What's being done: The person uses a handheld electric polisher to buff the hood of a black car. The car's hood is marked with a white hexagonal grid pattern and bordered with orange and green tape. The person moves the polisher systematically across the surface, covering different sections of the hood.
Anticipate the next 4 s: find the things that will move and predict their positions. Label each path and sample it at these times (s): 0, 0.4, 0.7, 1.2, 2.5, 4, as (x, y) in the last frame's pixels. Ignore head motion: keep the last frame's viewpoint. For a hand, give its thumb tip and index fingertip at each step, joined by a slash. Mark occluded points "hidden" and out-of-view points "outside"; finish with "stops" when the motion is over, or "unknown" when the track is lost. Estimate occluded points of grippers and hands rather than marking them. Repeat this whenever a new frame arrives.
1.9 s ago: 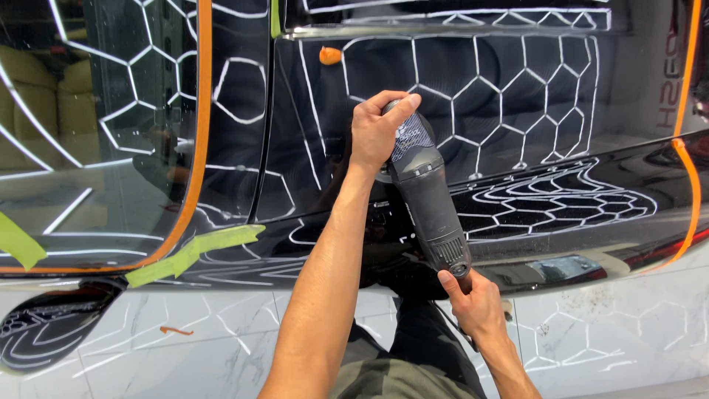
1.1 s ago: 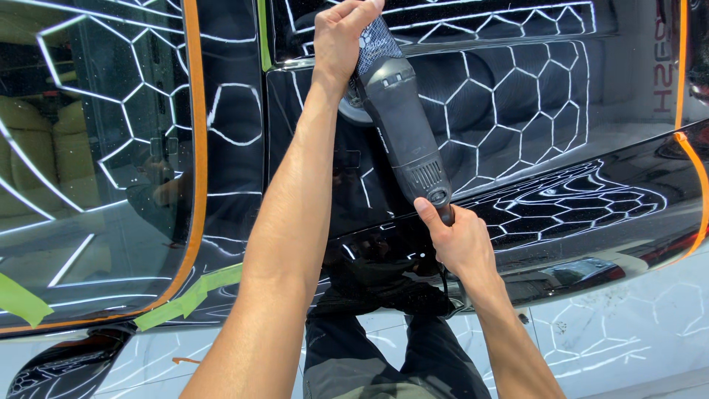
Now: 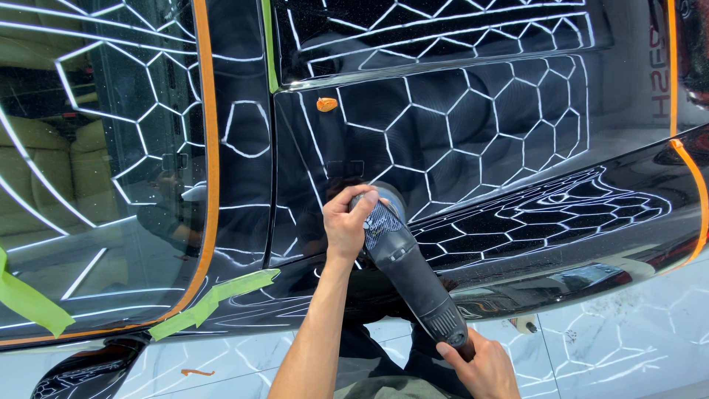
dark gray electric polisher: (408, 269) (382, 231) (363, 192) (355, 229) (318, 176) (447, 245)
left hand: (375, 194)/(379, 194) (338, 148)/(345, 150) (315, 103)/(325, 103) (292, 150)/(304, 149) (245, 91)/(262, 97) (421, 167)/(422, 167)
right hand: (440, 341)/(452, 345) (418, 301)/(432, 315) (401, 263)/(416, 281) (399, 297)/(423, 306) (368, 243)/(392, 263) (472, 314)/(493, 337)

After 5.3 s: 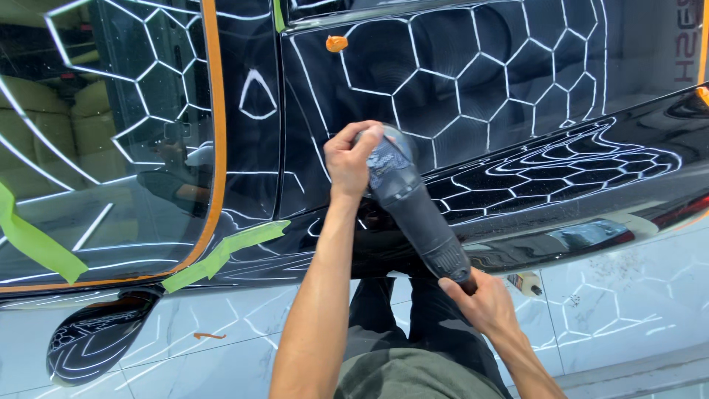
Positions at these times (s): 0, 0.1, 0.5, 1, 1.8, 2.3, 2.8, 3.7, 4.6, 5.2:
dark gray electric polisher: (414, 211) (398, 215) (341, 232) (332, 230) (444, 205) (408, 213) (420, 202) (552, 161) (601, 147) (494, 164)
left hand: (379, 130)/(383, 129) (357, 136)/(363, 136) (282, 165)/(290, 161) (267, 163)/(276, 159) (399, 135)/(399, 133) (355, 145)/(358, 144) (359, 140)/(368, 141) (519, 81)/(521, 85) (597, 51)/(591, 60) (465, 86)/(468, 83)
right hand: (443, 280)/(461, 297) (430, 283)/(449, 296) (386, 294)/(411, 303) (377, 292)/(408, 301) (488, 263)/(520, 268) (454, 265)/(485, 272) (479, 252)/(496, 263) (580, 228)/(595, 243) (617, 218)/(636, 247) (528, 237)/(549, 247)

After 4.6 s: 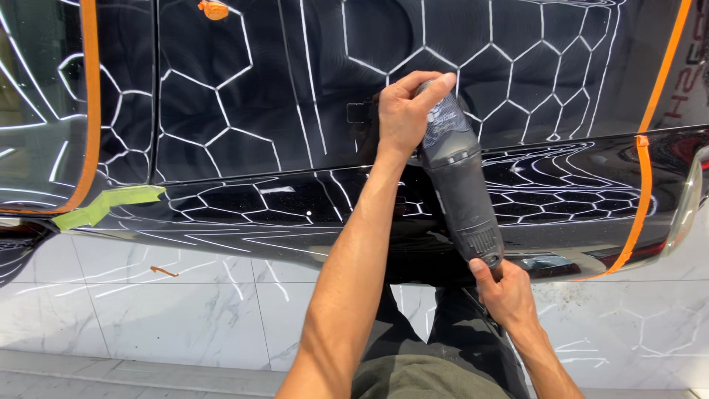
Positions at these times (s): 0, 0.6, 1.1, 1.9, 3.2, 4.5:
dark gray electric polisher: (459, 183) (333, 178) (281, 171) (371, 163) (436, 140) (297, 104)
left hand: (451, 79)/(451, 87) (290, 89)/(294, 87) (209, 82)/(224, 81) (329, 58)/(336, 63) (433, 26)/(435, 38) outside
right hand: (473, 258)/(485, 291) (368, 257)/(395, 271) (322, 244)/(359, 260) (396, 241)/(415, 263) (444, 232)/(443, 269) (323, 191)/(349, 221)

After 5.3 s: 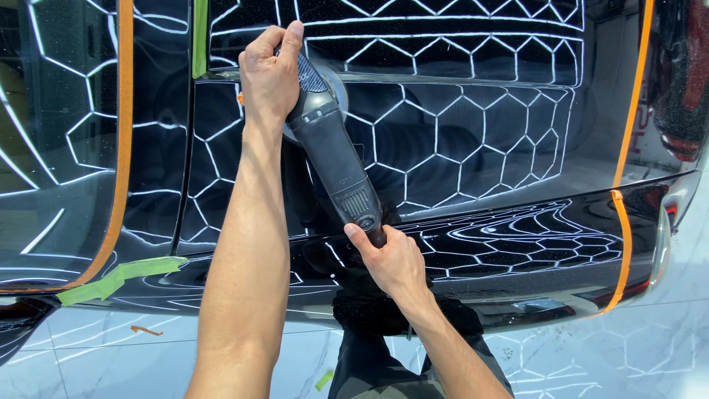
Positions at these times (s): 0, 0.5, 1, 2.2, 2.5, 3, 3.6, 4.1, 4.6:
dark gray electric polisher: (330, 150) (367, 150) (404, 155) (462, 161) (479, 162) (509, 168) (537, 174) (550, 183) (545, 202)
left hand: (298, 25)/(292, 64) (345, 28)/(346, 56) (395, 39)/(395, 62) (472, 47)/(466, 69) (495, 49)/(487, 72) (537, 55)/(525, 76) (580, 63)/(560, 87) (599, 76)/(580, 97) (593, 95)/(577, 114)
right hand: (350, 228)/(370, 255) (383, 227)/(400, 262) (415, 230)/(428, 267) (462, 234)/(464, 275) (477, 235)/(477, 274) (502, 240)/(495, 274) (524, 244)/(512, 279) (534, 251)/(520, 285) (531, 266)/(518, 303)

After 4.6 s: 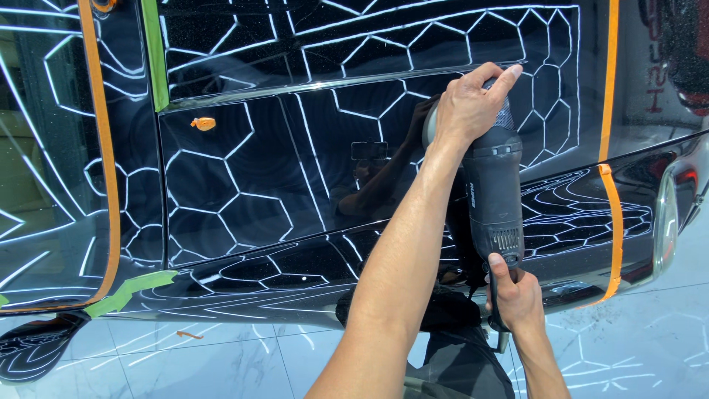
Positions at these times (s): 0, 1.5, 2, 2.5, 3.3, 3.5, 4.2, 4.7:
dark gray electric polisher: (493, 186) (359, 196) (318, 200) (277, 204) (191, 224) (184, 205) (172, 177) (196, 250)
left hand: (514, 70)/(511, 91) (322, 95)/(333, 115) (264, 107)/(284, 122) (211, 118)/(236, 135) (107, 153)/(129, 164) (98, 134)/(123, 146) (76, 99)/(111, 119) (97, 208)/(129, 211)
right hand: (493, 253)/(486, 293) (388, 263)/(406, 295) (359, 263)/(380, 299) (325, 266)/(350, 291) (244, 279)/(278, 291) (237, 262)/(276, 276) (225, 231)/(263, 250) (259, 293)/(291, 297)

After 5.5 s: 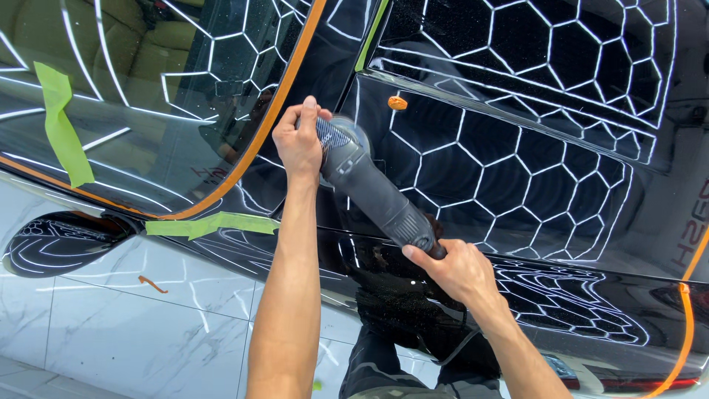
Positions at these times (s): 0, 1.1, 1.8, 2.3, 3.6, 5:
dark gray electric polisher: (371, 186) (360, 221) (326, 247) (366, 254) (396, 258) (534, 291)
left hand: (313, 100)/(324, 113) (308, 137)/(317, 149) (259, 170)/(278, 181) (311, 173)/(324, 187) (364, 176)/(369, 182) (566, 211)/(553, 220)
right hand: (404, 253)/(437, 275) (389, 286)/(420, 303) (360, 311)/(395, 318) (391, 316)/(421, 325) (414, 327)/(436, 342) (522, 356)/(515, 393)

